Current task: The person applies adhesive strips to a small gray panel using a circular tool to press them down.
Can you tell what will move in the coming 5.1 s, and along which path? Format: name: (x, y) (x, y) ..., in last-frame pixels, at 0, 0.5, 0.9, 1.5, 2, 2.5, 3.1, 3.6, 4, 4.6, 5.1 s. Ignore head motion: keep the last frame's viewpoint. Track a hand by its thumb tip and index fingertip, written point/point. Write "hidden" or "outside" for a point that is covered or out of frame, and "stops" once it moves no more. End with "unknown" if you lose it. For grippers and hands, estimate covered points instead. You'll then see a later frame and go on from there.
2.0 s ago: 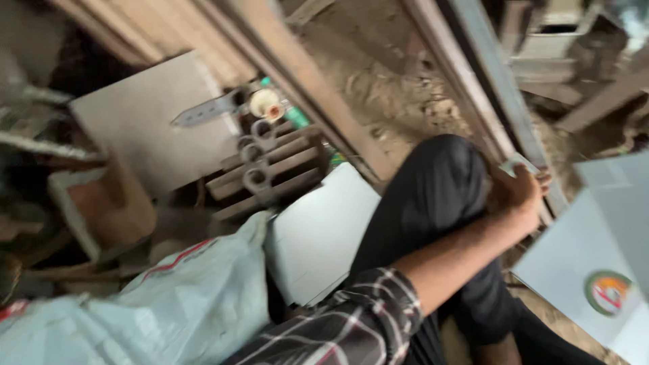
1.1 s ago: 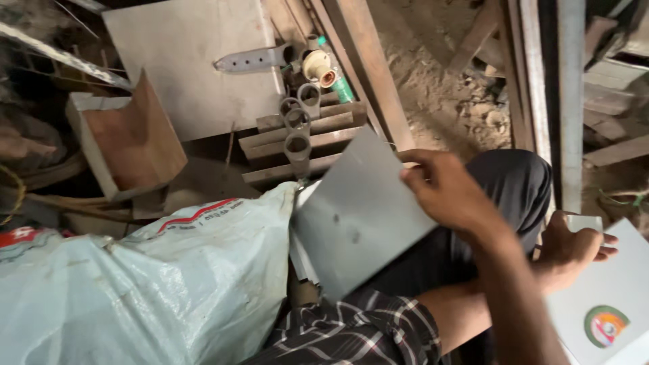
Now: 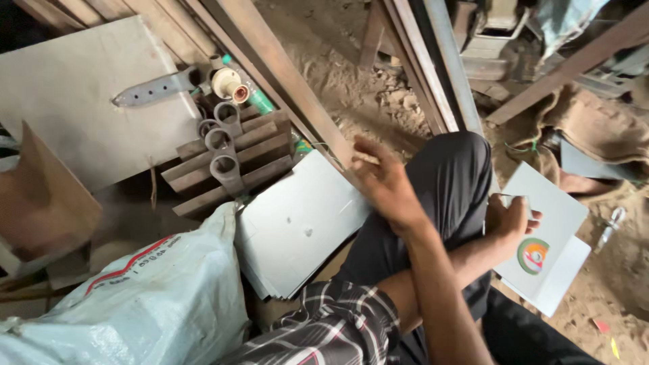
plain gray metal sheet: (542, 223) (542, 223) (542, 223) (542, 223) (542, 223) (586, 253) (584, 249) (568, 243) (561, 243) (574, 242) (578, 240)
broken green and orange cutting disc: (532, 254) (532, 254) (532, 254) (532, 254) (532, 254) (532, 254) (532, 254) (530, 260) (529, 260) (510, 266) (526, 256)
small rectangular metal piece: (515, 203) (503, 213) (542, 237) (554, 216) (525, 202) (522, 210) hidden hidden hidden (531, 218) (536, 224)
left hand: (480, 197)/(481, 197) (505, 213)/(502, 212) (547, 230)/(547, 237) (555, 213)/(547, 214) (542, 221)/(524, 206) (534, 230)/(521, 216) (532, 219)/(525, 217) (524, 222)/(515, 221) (520, 214)/(514, 215) (545, 209)/(537, 217) (553, 215)/(540, 219)
right hand: (352, 170)/(355, 143) outside outside (588, 297)/(585, 282) (568, 294)/(566, 281) (569, 293)/(559, 279) (567, 287)/(566, 274) (542, 277)/(567, 275) (536, 276)/(564, 274) (542, 283)/(542, 274) (558, 275)/(558, 269)

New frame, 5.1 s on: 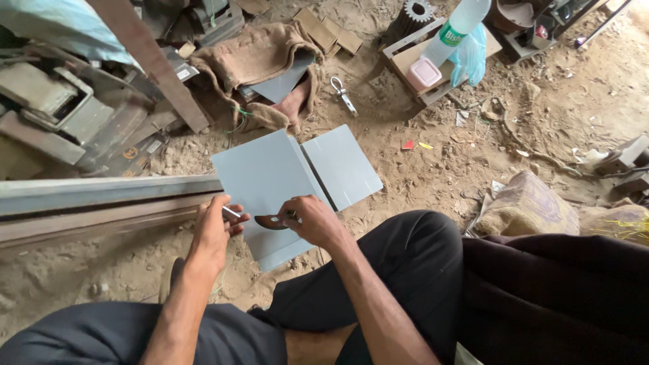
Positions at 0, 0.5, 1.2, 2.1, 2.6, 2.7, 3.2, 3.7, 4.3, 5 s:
broken green and orange cutting disc: (273, 221) (279, 203) (286, 207) (292, 193) (287, 189) (285, 193) (289, 188) (289, 183) (282, 202) (280, 203)
left hand: (226, 196)/(233, 202) (236, 198)/(231, 200) (238, 198)/(235, 200) (238, 198)/(233, 199) (239, 198)/(233, 199) (239, 198)/(233, 199) (240, 201)/(234, 203) stops
right hand: (285, 222)/(281, 217) (286, 206)/(284, 198) (289, 212)/(288, 204) (300, 196)/(300, 191) (298, 196)/(298, 192) (298, 199)/(297, 193) (298, 190)/(299, 186) (296, 193)/(301, 189) (288, 211)/(289, 205) (283, 217)/(285, 210)

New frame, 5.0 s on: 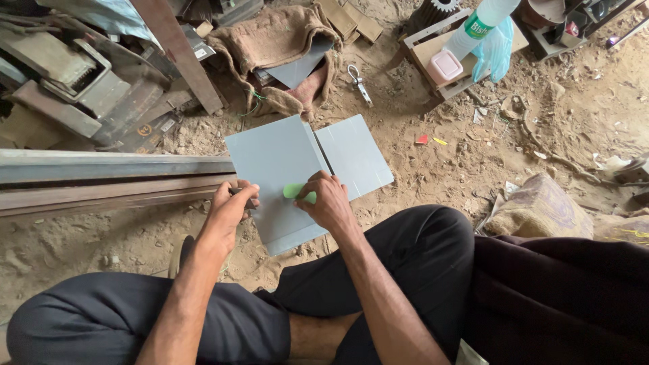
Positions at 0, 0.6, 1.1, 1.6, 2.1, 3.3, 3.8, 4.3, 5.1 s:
broken green and orange cutting disc: (296, 192) (296, 192) (296, 194) (297, 184) (300, 170) (339, 150) (331, 158) (330, 158) (319, 167)
left hand: (256, 188)/(248, 186) (257, 188)/(249, 185) (258, 188)/(250, 185) (257, 188)/(250, 185) (258, 187)/(250, 185) (235, 183)/(236, 183) (238, 181)/(239, 182) (225, 179)/(228, 182) (237, 183)/(240, 189)
right hand: (297, 206)/(300, 199) (295, 208)/(299, 200) (295, 209)/(298, 201) (294, 201)/(300, 193) (299, 186)/(299, 179) (339, 157)/(342, 153) (334, 162)/(335, 158) (332, 162)/(332, 160) (315, 178)/(325, 169)

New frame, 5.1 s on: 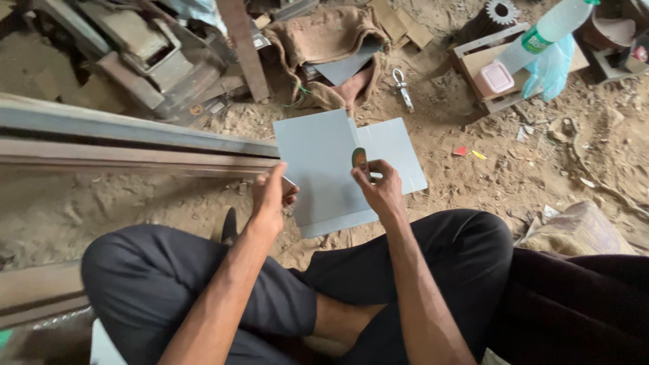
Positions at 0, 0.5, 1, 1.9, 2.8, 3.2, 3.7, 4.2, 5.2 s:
plain gray metal sheet: (319, 167) (323, 169) (321, 166) (321, 155) (322, 154) (322, 155) (321, 156) (322, 154) (320, 147)
broken green and orange cutting disc: (360, 162) (338, 176) (329, 176) (350, 158) (351, 159) (352, 160) (352, 160) (352, 163) (320, 195)
small rectangular metal piece: (289, 186) (297, 181) (290, 192) (300, 195) (300, 197) (302, 198) (302, 199) (302, 197) (306, 192)
left hand: (284, 165)/(284, 172) (289, 176)/(288, 175) (286, 191)/(283, 182) (294, 197)/(288, 195) (295, 199)/(290, 196) (296, 199)/(288, 195) (295, 201)/(290, 198) (292, 197)/(289, 196) (308, 196)/(285, 187)
right hand: (355, 172)/(365, 166) (341, 221)/(346, 179) (335, 219)/(336, 178) (344, 178)/(358, 162) (346, 178)/(359, 162) (345, 178)/(359, 164) (346, 178)/(360, 163) (356, 174)/(361, 165) (319, 193)/(324, 202)

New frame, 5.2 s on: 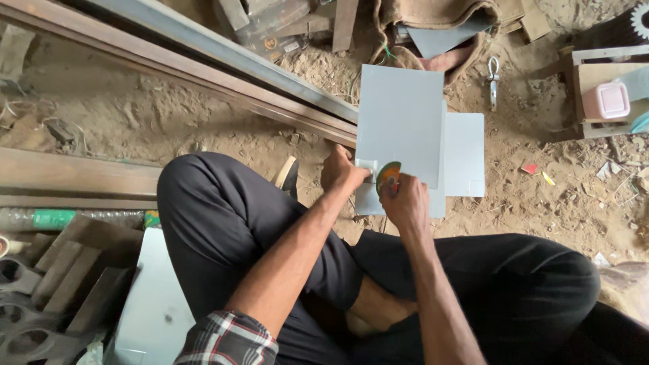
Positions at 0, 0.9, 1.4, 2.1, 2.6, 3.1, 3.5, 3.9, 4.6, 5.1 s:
broken green and orange cutting disc: (388, 177) (383, 166) (385, 172) (385, 177) (383, 159) (382, 155) (380, 155) (378, 150) (439, 178) (451, 186)
left hand: (369, 173)/(346, 156) (364, 173)/(357, 165) (367, 168)/(359, 165) (366, 171)/(359, 165) (365, 174)/(359, 167) (366, 171)/(359, 165) (363, 169)/(357, 165) (359, 171)/(356, 166) (363, 172)/(350, 165) (364, 171)/(358, 159)
right hand: (388, 176)/(389, 186) (379, 168)/(385, 174) (380, 179)/(392, 177) (380, 177)/(385, 184) (378, 164)/(388, 166) (378, 165)/(388, 164) (376, 164)/(385, 166) (374, 157)/(384, 158) (432, 176)/(433, 181) (441, 188)/(439, 189)

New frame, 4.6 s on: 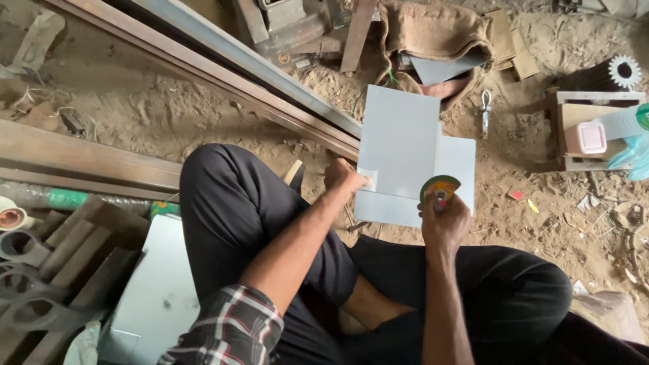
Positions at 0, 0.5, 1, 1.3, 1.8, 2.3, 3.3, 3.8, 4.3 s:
plain gray metal sheet: (400, 142) (408, 151) (421, 194) (413, 187) (412, 182) (410, 183) stops
broken green and orange cutting disc: (439, 191) (451, 197) (423, 194) (397, 186) (369, 166) (365, 154) (367, 161) (370, 165) (366, 156)
small rectangular metal piece: (368, 180) (365, 180) (363, 179) (360, 177) (361, 175) (362, 172) stops
left hand: (367, 181)/(354, 174) (368, 180)/(363, 168) (362, 185)/(360, 172) (361, 180)/(357, 170) (352, 172)/(327, 154) (348, 167)/(347, 169) (348, 168)/(339, 159) (350, 165)/(347, 163) (347, 165)/(331, 151)
right hand: (433, 188)/(433, 193) (441, 198)/(439, 200) (422, 201)/(421, 202) (395, 191)/(401, 199) (367, 176)/(373, 179) (366, 167)/(370, 168) (365, 170)/(369, 163) (367, 172)/(369, 166) (364, 166)/(369, 167)

